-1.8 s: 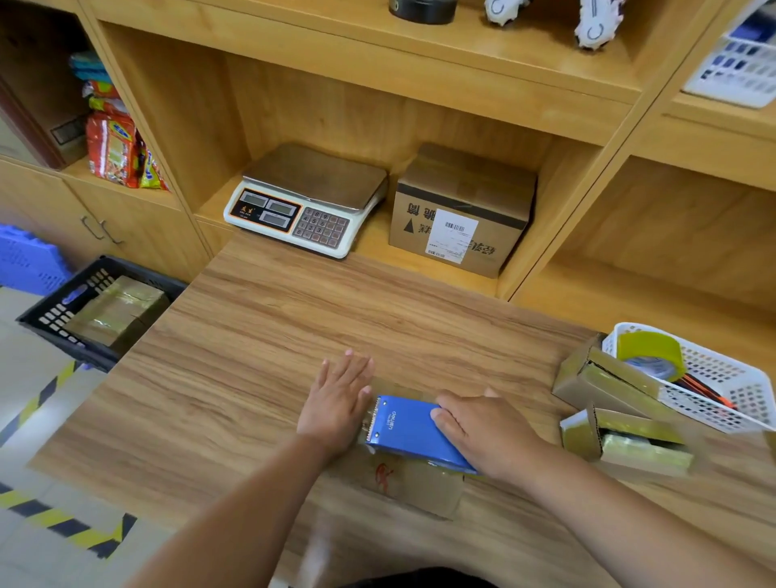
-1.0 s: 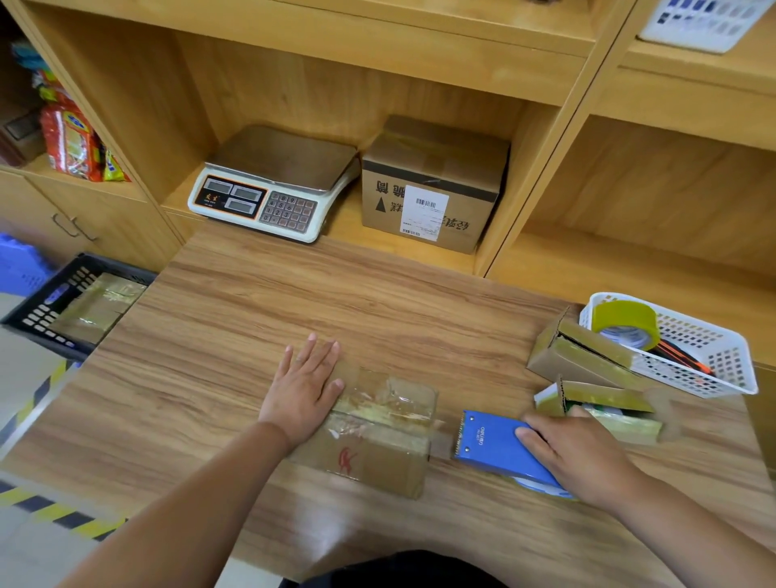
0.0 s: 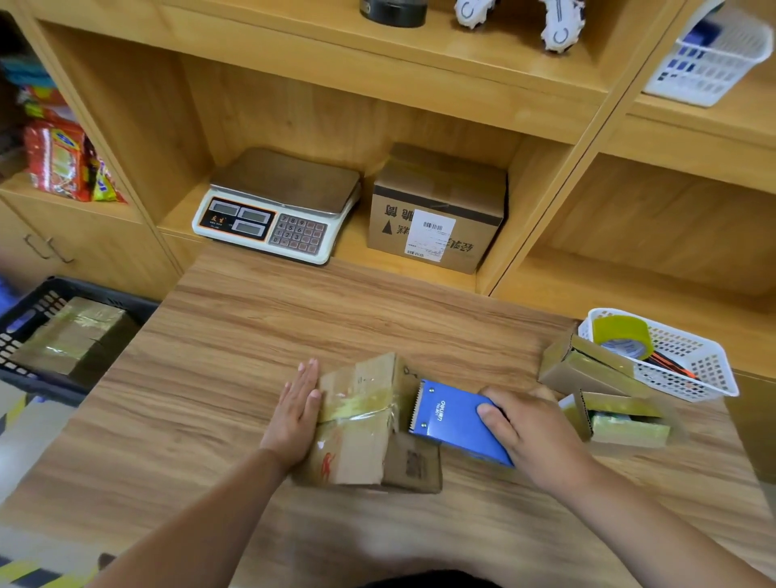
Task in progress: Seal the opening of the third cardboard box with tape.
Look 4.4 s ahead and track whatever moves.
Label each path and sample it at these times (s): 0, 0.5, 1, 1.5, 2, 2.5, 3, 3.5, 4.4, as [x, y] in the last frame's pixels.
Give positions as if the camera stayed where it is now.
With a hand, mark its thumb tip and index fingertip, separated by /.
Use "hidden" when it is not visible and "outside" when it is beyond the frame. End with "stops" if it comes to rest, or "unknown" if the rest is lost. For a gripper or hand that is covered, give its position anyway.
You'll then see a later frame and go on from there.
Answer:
small taped cardboard box with red logo: [370, 427] [352, 440] [335, 450] [351, 433] [352, 429] [298, 424] [328, 465] [378, 478] [394, 462]
blue tape dispenser: [463, 423] [424, 412] [396, 411] [492, 423] [468, 435] [376, 419] [346, 437] [372, 440] [541, 464]
left hand: [315, 387]/[313, 359] [371, 391]/[363, 322] [358, 458]/[340, 331] [361, 460]/[354, 337] [360, 456]/[357, 340] [288, 415]/[279, 332] [308, 476]/[278, 387] [350, 477]/[348, 379] [352, 476]/[354, 383]
right hand: [482, 398]/[482, 408] [437, 379]/[459, 395] [400, 378]/[420, 391] [499, 391]/[518, 409] [474, 406]/[489, 419] [389, 393]/[398, 402] [354, 402]/[376, 413] [359, 454]/[381, 399] [548, 491]/[529, 421]

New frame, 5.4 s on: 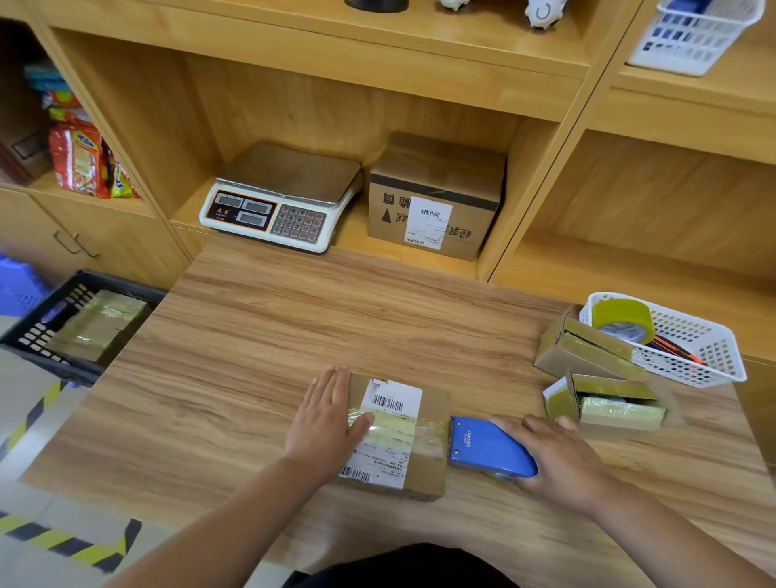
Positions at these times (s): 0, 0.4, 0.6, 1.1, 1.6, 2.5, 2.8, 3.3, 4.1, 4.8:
small taped cardboard box with red logo: [390, 436] [361, 424] [348, 412] [341, 424] [336, 429] [348, 415] [351, 423] [301, 415] [360, 455] [392, 428]
blue tape dispenser: [491, 449] [457, 428] [426, 407] [392, 392] [359, 388] [462, 420] [443, 424] [379, 406] [352, 419] [441, 409]
left hand: [371, 406]/[342, 357] [319, 390]/[310, 354] [299, 392]/[298, 359] [341, 399]/[329, 320] [331, 428]/[326, 324] [342, 430]/[340, 330] [385, 435]/[368, 323] [314, 427]/[324, 338] [331, 455]/[323, 375] [370, 435]/[335, 354]
right hand: [501, 470]/[486, 411] [470, 461]/[457, 390] [442, 437]/[428, 363] [406, 413]/[388, 334] [374, 409]/[355, 324] [471, 441]/[451, 367] [448, 448]/[436, 377] [390, 438]/[379, 359] [365, 436]/[345, 374] [451, 433]/[443, 370]

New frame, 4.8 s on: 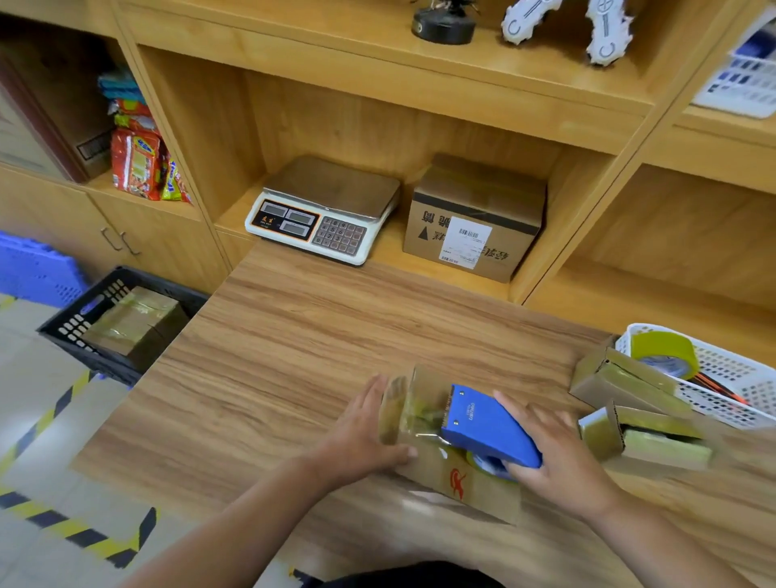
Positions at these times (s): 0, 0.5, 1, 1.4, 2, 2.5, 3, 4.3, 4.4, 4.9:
small taped cardboard box with red logo: [436, 446] [452, 428] [424, 416] [416, 415] [419, 423] stops
blue tape dispenser: [489, 430] [504, 450] [501, 458] [537, 467] [559, 481] [528, 466] [531, 464] [540, 460] stops
left hand: [415, 451]/[380, 368] [466, 439]/[441, 343] [481, 409]/[509, 365] [470, 408]/[482, 405] [477, 413]/[470, 420] [482, 417]/[473, 422] [475, 410]/[469, 417] [447, 381]/[479, 362] [443, 383]/[476, 359] [435, 380]/[474, 355]
right hand: [499, 455]/[492, 391] [500, 479]/[524, 413] [503, 489]/[515, 420] [555, 514]/[551, 435] [579, 541]/[559, 443] [538, 486]/[518, 412] [554, 476]/[534, 432] [469, 411]/[469, 432] [466, 411]/[464, 428] [463, 432]/[470, 405]

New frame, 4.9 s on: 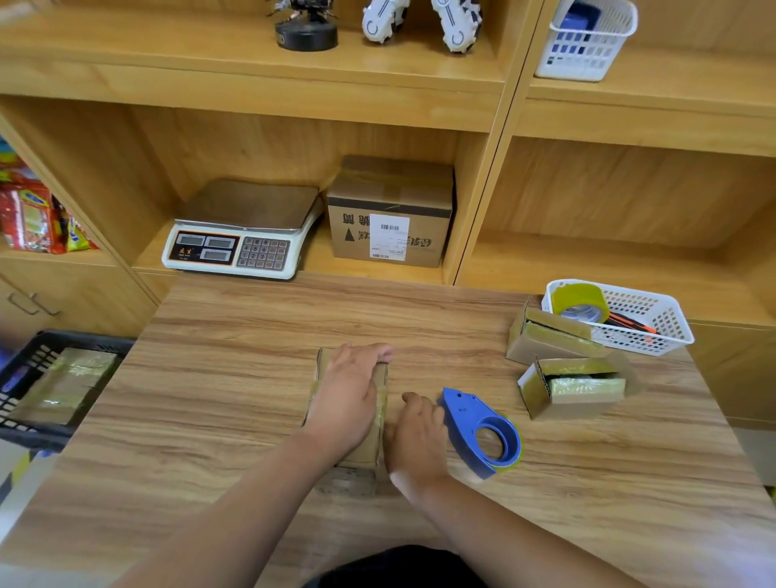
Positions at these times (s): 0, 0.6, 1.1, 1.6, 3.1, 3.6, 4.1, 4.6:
small taped cardboard box with red logo: [349, 419] [343, 421] [346, 422] [343, 420] [339, 424] [338, 424] [335, 424] [290, 410]
left hand: [358, 374]/[390, 342] [364, 425]/[349, 334] [366, 394]/[359, 340] [340, 358]/[355, 340] [326, 360]/[342, 342] [322, 357]/[340, 342] [316, 358]/[336, 342] [244, 370]/[258, 349]
right hand: [399, 417]/[404, 390] [358, 403]/[378, 341] [364, 363]/[369, 349] [343, 389]/[363, 345] [325, 379]/[363, 351] [321, 373]/[363, 345] [350, 406]/[368, 345] [301, 451]/[334, 370]

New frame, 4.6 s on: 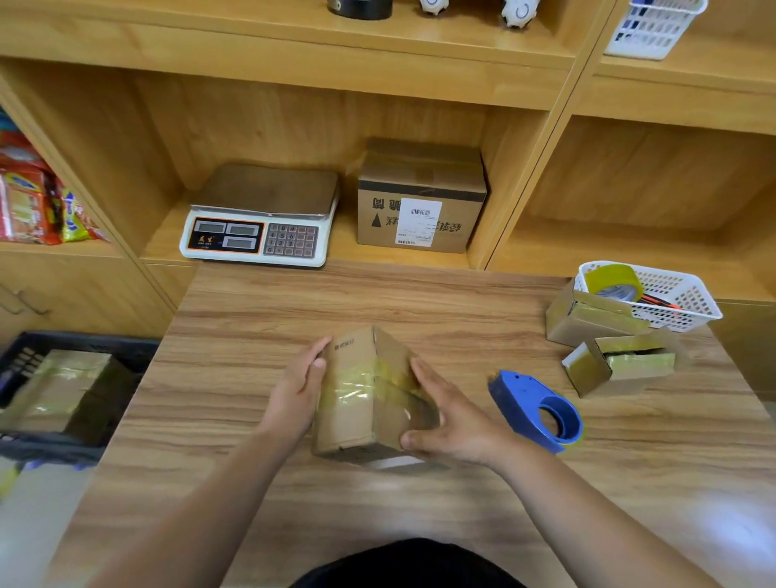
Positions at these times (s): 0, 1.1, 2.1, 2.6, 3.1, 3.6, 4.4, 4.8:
small taped cardboard box with red logo: [373, 398] [390, 411] [393, 412] stops
left hand: [320, 358]/[328, 336] [351, 398]/[327, 373] [352, 397]/[332, 374] [371, 411]/[336, 376] [363, 409]/[324, 376] [362, 409]/[329, 377] [351, 400]/[325, 374] [342, 399]/[325, 373]
right hand: [397, 439]/[413, 355] [425, 409]/[413, 387] [419, 430]/[409, 408] [430, 435]/[425, 421] [438, 406]/[474, 402] [438, 383]/[459, 397] [456, 384]/[465, 411] [455, 398]/[447, 402]

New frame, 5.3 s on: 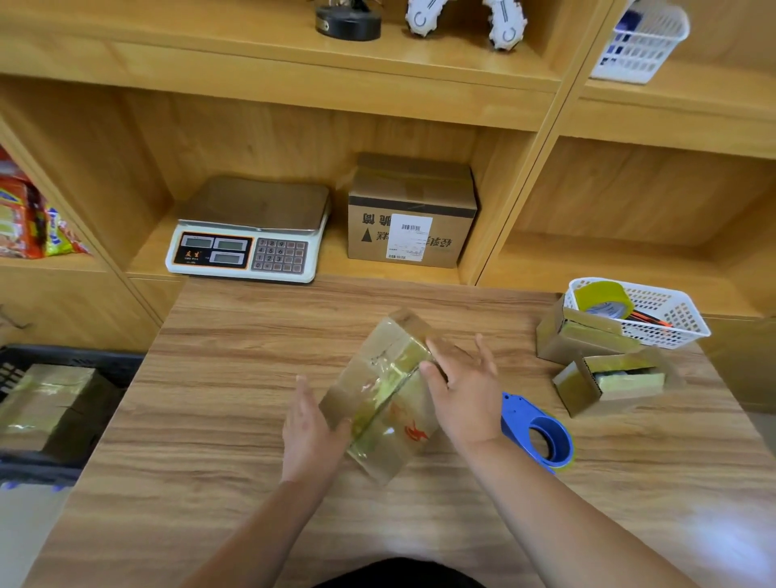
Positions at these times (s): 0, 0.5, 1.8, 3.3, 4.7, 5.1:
left hand: [347, 418]/[301, 376] [382, 386]/[371, 327] [379, 347]/[376, 362] [387, 404]/[378, 343] [366, 426]/[326, 372] [369, 410]/[324, 362]
right hand: [426, 361]/[428, 340] [384, 404]/[376, 385] [389, 351]/[393, 362] [386, 389]/[394, 348] [368, 432]/[404, 395] [366, 407]/[404, 354]

